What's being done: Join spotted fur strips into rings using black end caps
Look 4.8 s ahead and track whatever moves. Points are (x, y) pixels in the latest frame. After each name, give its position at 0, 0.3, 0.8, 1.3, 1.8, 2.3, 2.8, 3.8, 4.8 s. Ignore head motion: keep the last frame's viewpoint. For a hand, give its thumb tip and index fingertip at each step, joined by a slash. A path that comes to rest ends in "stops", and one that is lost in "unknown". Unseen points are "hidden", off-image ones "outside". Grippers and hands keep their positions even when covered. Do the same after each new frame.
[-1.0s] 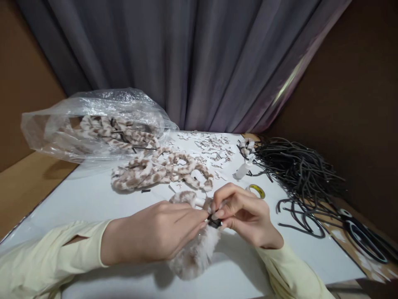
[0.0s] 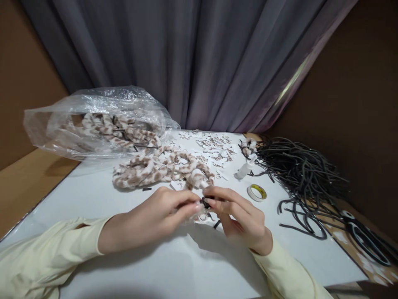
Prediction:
spotted fur ring with black ends: (199, 208) (196, 206) (191, 206) (190, 208) (194, 209) (186, 216) (186, 222) (181, 214) (179, 213)
left hand: (201, 208)/(202, 209) (201, 206)/(200, 209) (198, 200)/(199, 209) (195, 197)/(197, 202) (190, 200)/(197, 204) (193, 202)/(200, 206) (197, 211)/(197, 213) (193, 197)/(190, 205) (196, 201)/(191, 210)
right hand: (219, 207)/(208, 208) (216, 208)/(201, 199) (212, 206)/(199, 198) (208, 211)/(197, 201) (210, 206)/(200, 198) (215, 207)/(201, 198) (209, 210)/(199, 202) (208, 204)/(201, 197) (217, 204)/(206, 210)

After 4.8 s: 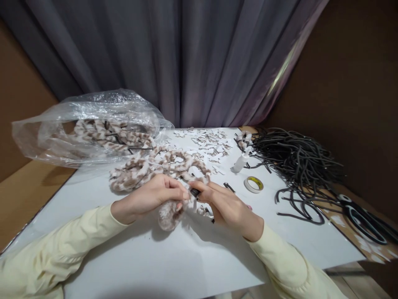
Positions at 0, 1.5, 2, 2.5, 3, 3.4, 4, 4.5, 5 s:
spotted fur ring with black ends: (173, 210) (185, 211) (185, 221) (184, 242) (189, 247) (191, 237) (186, 239) (183, 240) (178, 236)
left hand: (189, 197)/(184, 206) (190, 197)/(189, 208) (188, 208)/(202, 205) (190, 227)/(201, 226) (192, 226)/(198, 239) (188, 222)/(193, 228) (188, 216)/(197, 216) (185, 208)/(189, 209) (186, 208)/(191, 210)
right hand: (210, 198)/(200, 205) (203, 202)/(198, 195) (206, 208)/(202, 199) (210, 222)/(206, 217) (214, 217)/(213, 227) (213, 211)/(207, 218) (206, 212)/(197, 208) (203, 212)/(194, 208) (206, 213)/(190, 209)

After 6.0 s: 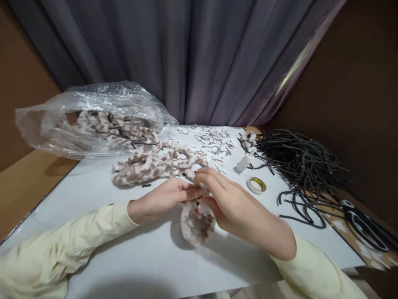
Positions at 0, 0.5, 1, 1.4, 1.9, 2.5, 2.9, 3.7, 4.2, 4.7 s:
spotted fur ring with black ends: (198, 220) (197, 189) (198, 204) (200, 201) (201, 199) (198, 202) stops
small white glue bottle: (243, 164) (243, 164) (243, 164) (243, 164) (245, 161) (214, 195) (209, 193) stops
left hand: (207, 191)/(206, 207) (198, 174)/(190, 190) (193, 184)/(194, 198) (189, 182)/(192, 196) (189, 181)/(189, 194) (190, 187)/(189, 197) stops
right hand: (207, 198)/(197, 193) (193, 199)/(198, 214) (206, 176)/(209, 196) (209, 183)/(223, 201) (238, 164)/(241, 164) (222, 200)/(214, 190) (218, 196)/(209, 189) (218, 195)/(210, 192) stops

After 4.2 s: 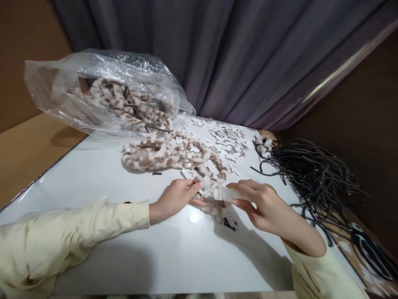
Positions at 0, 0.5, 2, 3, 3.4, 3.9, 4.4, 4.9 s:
small white glue bottle: (225, 194) (225, 194) (227, 194) (226, 194) (225, 194) (223, 194) (225, 193) (255, 178)
right hand: (236, 197)/(227, 192) (237, 198)/(227, 194) (237, 198)/(227, 191) (236, 197)/(227, 191) (235, 197)/(226, 192) (235, 197)/(225, 192) (235, 196)/(226, 191) (257, 182)/(250, 175)

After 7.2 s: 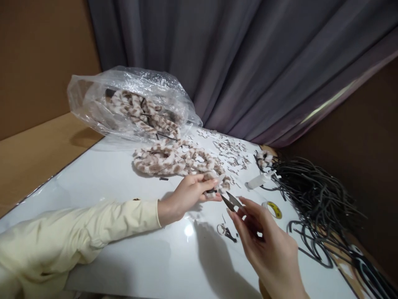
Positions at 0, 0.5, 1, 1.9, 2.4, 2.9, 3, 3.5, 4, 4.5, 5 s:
spotted fur ring with black ends: (215, 185) (220, 191) (231, 196) (229, 198) (232, 197) (230, 194) (229, 194) (228, 190) (225, 190) (228, 193) (229, 193)
pink-handled thread snips: (240, 213) (254, 213) (241, 222) (240, 223) (243, 229) (240, 223) (240, 222) (236, 219) (232, 215) (238, 215) (238, 214)
left hand: (225, 178)/(221, 186) (226, 180)/(227, 195) (235, 194)/(231, 207) (237, 194)/(236, 206) (237, 188)/(236, 206) (235, 188)/(233, 203) (236, 188)/(233, 203) (234, 190)/(229, 202) (231, 185)/(232, 198) (233, 185)/(234, 200) (235, 185)/(237, 203)
right hand: (235, 215)/(238, 203) (250, 216)/(253, 228) (239, 224)/(241, 231) (244, 229)/(246, 239) (243, 234)/(244, 241) (240, 228)/(239, 239) (240, 227)/(239, 240) (239, 228)/(242, 241) (235, 220)/(238, 234) (244, 221)/(244, 229) (243, 224)/(244, 228)

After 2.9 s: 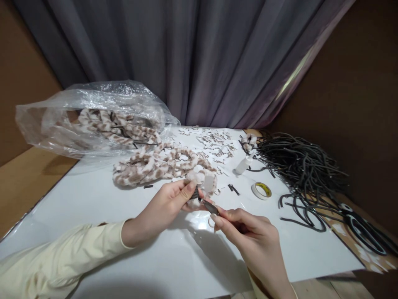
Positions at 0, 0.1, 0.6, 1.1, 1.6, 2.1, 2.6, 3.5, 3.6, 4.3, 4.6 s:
pink-handled thread snips: (218, 213) (217, 212) (211, 211) (207, 207) (211, 207) (211, 205) (213, 206) (206, 200) (205, 200) (209, 201) (209, 201)
left hand: (201, 181)/(206, 195) (202, 181)/(206, 195) (200, 183)/(202, 195) (199, 178)/(205, 191) (200, 179)/(207, 192) (201, 178)/(210, 194) (198, 178)/(206, 193) (197, 179)/(203, 189) (195, 178)/(201, 188) (196, 176)/(205, 190) (198, 178)/(207, 191)
right hand: (216, 218)/(219, 229) (216, 217)/(218, 229) (214, 218)/(218, 230) (209, 212)/(214, 225) (217, 211)/(219, 218) (217, 214)/(218, 217) (216, 211)/(218, 218) (206, 209)/(209, 216) (204, 207)/(206, 215) (210, 209)/(213, 216) (211, 210)/(214, 218)

